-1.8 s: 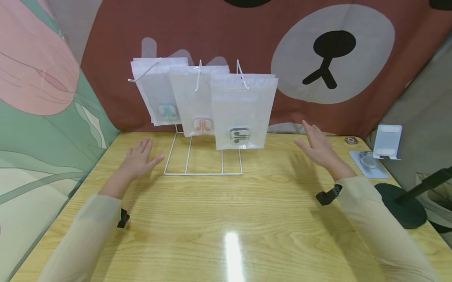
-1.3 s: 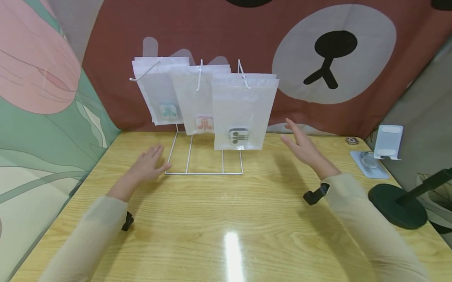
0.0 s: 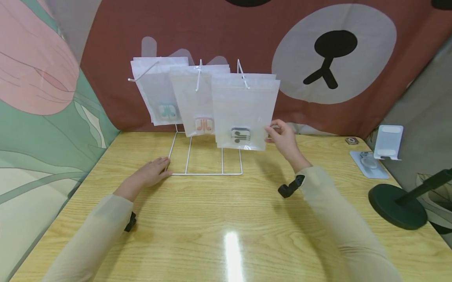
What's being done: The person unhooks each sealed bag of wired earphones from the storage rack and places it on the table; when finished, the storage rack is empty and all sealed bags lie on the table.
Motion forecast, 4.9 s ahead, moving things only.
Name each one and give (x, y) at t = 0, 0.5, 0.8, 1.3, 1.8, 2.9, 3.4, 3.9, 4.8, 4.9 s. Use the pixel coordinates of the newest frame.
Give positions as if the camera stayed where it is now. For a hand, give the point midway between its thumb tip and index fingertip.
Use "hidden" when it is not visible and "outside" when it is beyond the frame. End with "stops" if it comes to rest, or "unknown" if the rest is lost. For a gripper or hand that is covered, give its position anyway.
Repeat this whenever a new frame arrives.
sealed bag of black earphones: (244, 114) (246, 116) (248, 118) (251, 123) (262, 128) (305, 139) (290, 147) (272, 159) (267, 161) (267, 161)
right hand: (268, 127) (270, 129) (273, 131) (280, 136) (293, 139) (328, 149) (314, 153) (295, 158) (289, 162) (290, 161)

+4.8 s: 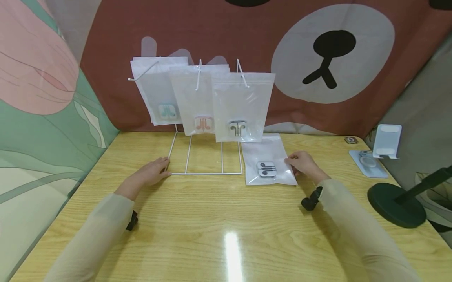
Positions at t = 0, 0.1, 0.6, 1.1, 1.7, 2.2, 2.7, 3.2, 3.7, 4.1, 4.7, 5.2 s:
sealed bag of black earphones: (242, 107) (242, 107) (242, 107) (242, 107) (242, 107) (244, 107) (246, 112) (249, 121) (260, 126) (304, 131) (331, 141) (326, 153)
right hand: (289, 161) (290, 160) (285, 132) (267, 109) (263, 116) (267, 116) (271, 122) (275, 134) (290, 137) (328, 137) (356, 145) (353, 154)

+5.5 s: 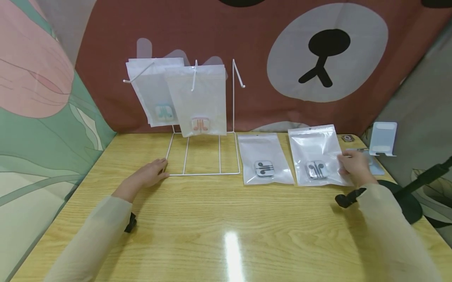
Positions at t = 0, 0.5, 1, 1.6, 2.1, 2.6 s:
right hand: (342, 156) (340, 160) (340, 161) (336, 146) (304, 123) (259, 114)

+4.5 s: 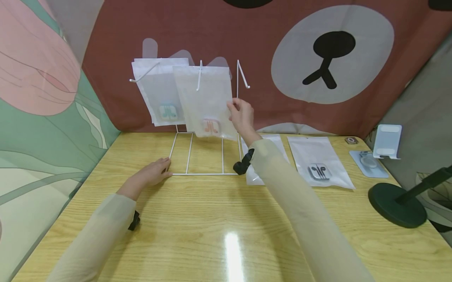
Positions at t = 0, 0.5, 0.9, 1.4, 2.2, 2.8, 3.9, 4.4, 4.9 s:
sealed bag of pink earphones: (207, 103) (206, 110) (207, 118) (208, 128) (259, 149) (316, 172) (353, 223) hidden hidden
right hand: (229, 102) (232, 107) (233, 115) (234, 125) (285, 147) (339, 168) (379, 215) unknown

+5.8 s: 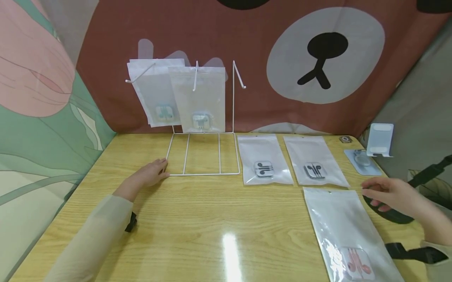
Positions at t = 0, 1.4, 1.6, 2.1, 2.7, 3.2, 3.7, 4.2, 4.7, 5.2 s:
sealed bag of blue earphones: (200, 99) (200, 99) (200, 99) (200, 101) (203, 101) (201, 109) (200, 117) (199, 129) (202, 136) (226, 161)
right hand: (362, 190) (231, 101) (226, 97) (218, 97) (222, 101) (222, 105) (223, 114) (223, 122) (226, 128) (252, 155)

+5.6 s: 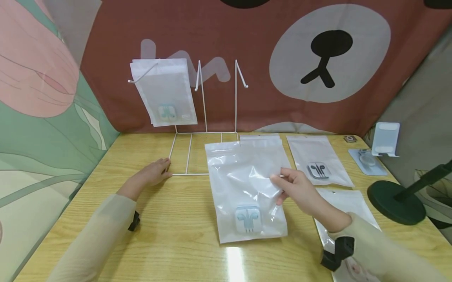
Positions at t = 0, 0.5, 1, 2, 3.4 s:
sealed bag of blue earphones: (248, 190) (264, 208) (276, 229) (279, 235) (279, 234)
right hand: (274, 182) (289, 199) (303, 220) (308, 228) (231, 170)

